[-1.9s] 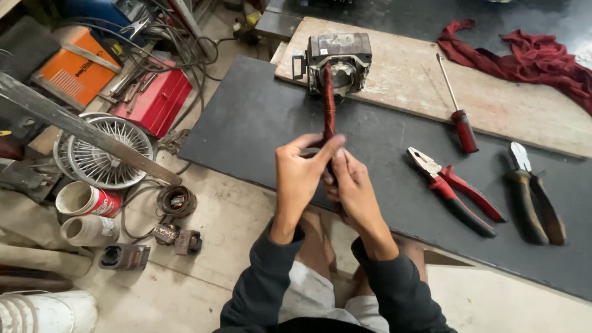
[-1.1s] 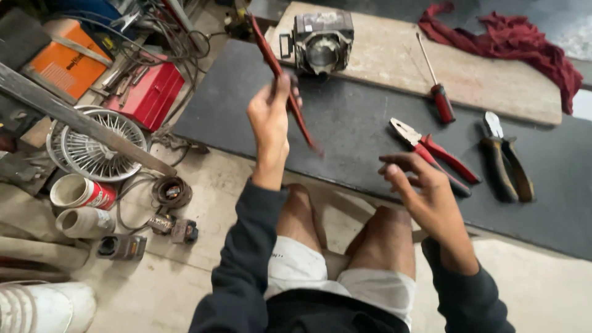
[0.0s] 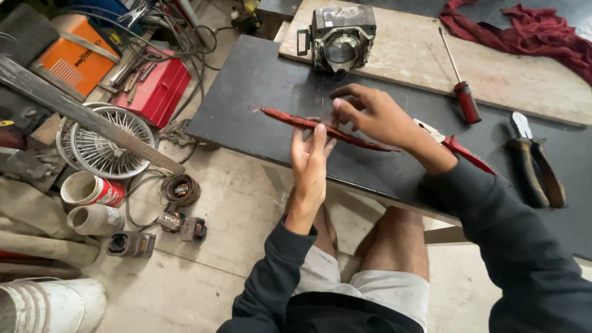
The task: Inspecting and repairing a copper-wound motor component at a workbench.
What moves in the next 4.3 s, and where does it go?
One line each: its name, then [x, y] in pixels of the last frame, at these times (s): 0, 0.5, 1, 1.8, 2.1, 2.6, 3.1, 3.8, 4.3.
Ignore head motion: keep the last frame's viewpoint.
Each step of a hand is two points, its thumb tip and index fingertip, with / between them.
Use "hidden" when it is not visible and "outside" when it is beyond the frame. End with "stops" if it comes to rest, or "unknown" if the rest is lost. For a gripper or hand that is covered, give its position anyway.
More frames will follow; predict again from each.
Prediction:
wound copper wire bundle: [326, 130] [339, 143] [345, 147] [387, 102] [406, 139] [375, 99] [397, 120] [417, 302] [388, 260]
left hand: [323, 126]/[312, 114] [334, 142]/[331, 129] [350, 161]/[333, 135] [331, 250]/[331, 232] [320, 235]/[322, 224] [309, 201]/[312, 188] [330, 96]/[337, 85] [345, 110]/[343, 103] [322, 77]/[328, 83]
right hand: [339, 105]/[334, 95] [339, 155]/[328, 127] [342, 159]/[333, 136] [391, 113]/[388, 103] [409, 149]/[408, 140] [368, 109]/[372, 102] [385, 126]/[389, 111] [432, 318]/[414, 314] [398, 272]/[375, 264]

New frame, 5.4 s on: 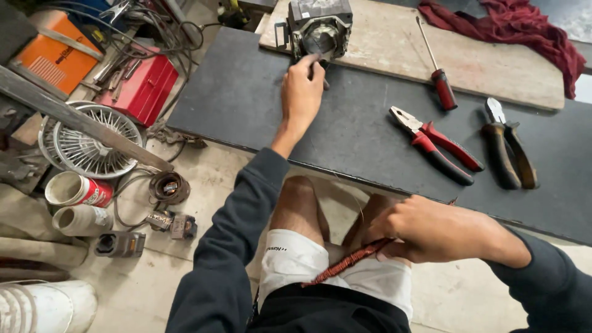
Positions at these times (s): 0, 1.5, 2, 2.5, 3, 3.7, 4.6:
wound copper wire bundle: [377, 245] [411, 285] [415, 294] [406, 293] [419, 296] [417, 292] [418, 291]
left hand: [317, 67]/[320, 58] [306, 58]/[303, 66] [328, 196]/[321, 195] [299, 101]/[275, 97] [295, 56]/[288, 69] [305, 61]/[302, 67] [322, 227]/[312, 223]
right hand: [387, 258]/[375, 249] [422, 307]/[404, 301] [426, 315]/[411, 308] [416, 316]/[401, 311] [428, 318]/[412, 309] [426, 316]/[410, 306] [427, 312]/[411, 304]

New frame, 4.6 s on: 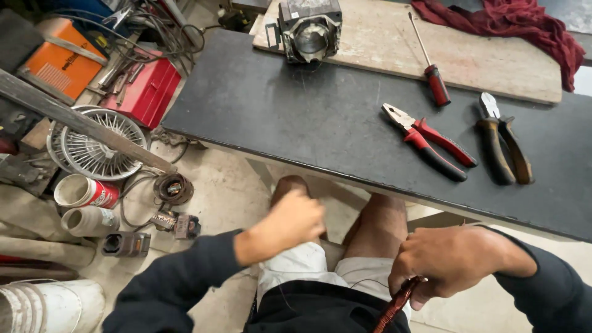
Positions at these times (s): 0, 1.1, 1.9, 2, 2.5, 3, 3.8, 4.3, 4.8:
dark motor housing: [310, 31] [310, 31] [310, 31] [310, 31] [310, 31] [310, 31] [310, 31] [303, 44] [311, 34]
left hand: [318, 225]/[309, 222] [285, 75]/[281, 84] [296, 69]/[294, 66] [297, 60]/[294, 53] [331, 131]/[335, 118] [320, 95]/[321, 85] [293, 112]/[298, 101] [302, 86]/[301, 72] [305, 55]/[303, 48]

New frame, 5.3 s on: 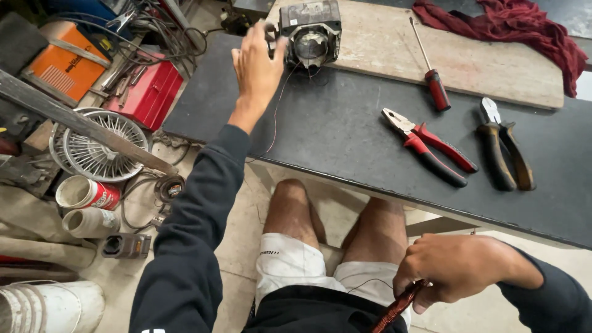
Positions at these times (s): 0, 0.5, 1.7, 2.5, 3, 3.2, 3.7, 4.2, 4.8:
wound copper wire bundle: [413, 290] [414, 284] [424, 298] [434, 305] [433, 308] [429, 313] [437, 327] [404, 304] [361, 314]
dark motor housing: [309, 35] [311, 34] [318, 27] stops
left hand: [283, 40]/[269, 24] [284, 36]/[273, 27] [323, 53]/[300, 55] [329, 58]/[317, 61] [293, 150]/[292, 143] [210, 146]/[200, 149] [180, 211]/[173, 206] [106, 254]/[91, 259] [360, 323]/[359, 307]
right hand: [423, 308]/[407, 301] [424, 301]/[413, 296] [433, 319]/[420, 314] [444, 325]/[429, 320] [445, 331]/[431, 324] outside/[425, 328] outside/[427, 331] [400, 321]/[388, 306] outside/[356, 303]

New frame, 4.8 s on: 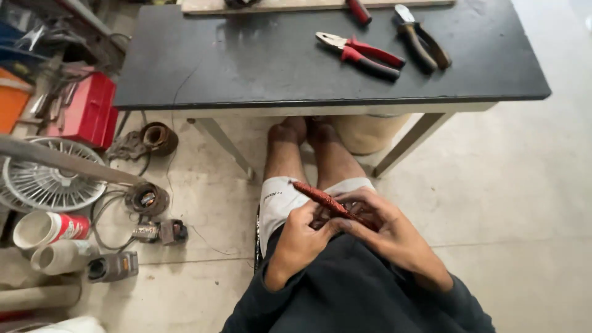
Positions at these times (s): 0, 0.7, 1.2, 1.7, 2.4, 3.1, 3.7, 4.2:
wound copper wire bundle: [340, 210] [335, 218] [340, 225] [341, 217] [335, 214] [331, 221] [329, 224] [331, 216]
left hand: [345, 223]/[341, 212] [333, 225]/[340, 212] [328, 223]/[339, 216] [330, 217]/[335, 206] [327, 220]/[338, 211] [329, 226]/[336, 216] [323, 225]/[333, 217] [323, 215]/[329, 205]
right hand: [342, 226]/[334, 204] [348, 234]/[340, 225] [353, 229]/[351, 244] [351, 216]/[341, 234] [347, 215]/[338, 240] [346, 236]/[331, 230] [346, 232]/[330, 246] [341, 226]/[329, 224]

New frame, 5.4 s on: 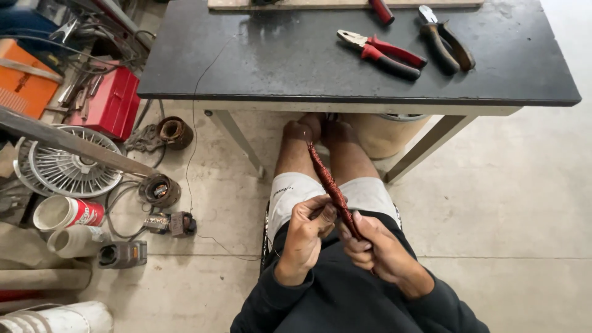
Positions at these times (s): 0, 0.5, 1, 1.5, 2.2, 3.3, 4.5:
left hand: [334, 209]/[340, 202] [338, 209]/[348, 206] [332, 208]/[340, 206] [335, 208]/[344, 202] [332, 208]/[342, 205] [339, 213]/[350, 210] [332, 209]/[342, 207]
right hand: [360, 212]/[348, 236] [355, 210]/[362, 244] [359, 213]/[349, 236] [353, 208]/[352, 241] [352, 217]/[359, 235] [353, 218]/[366, 241] [355, 215]/[347, 241]

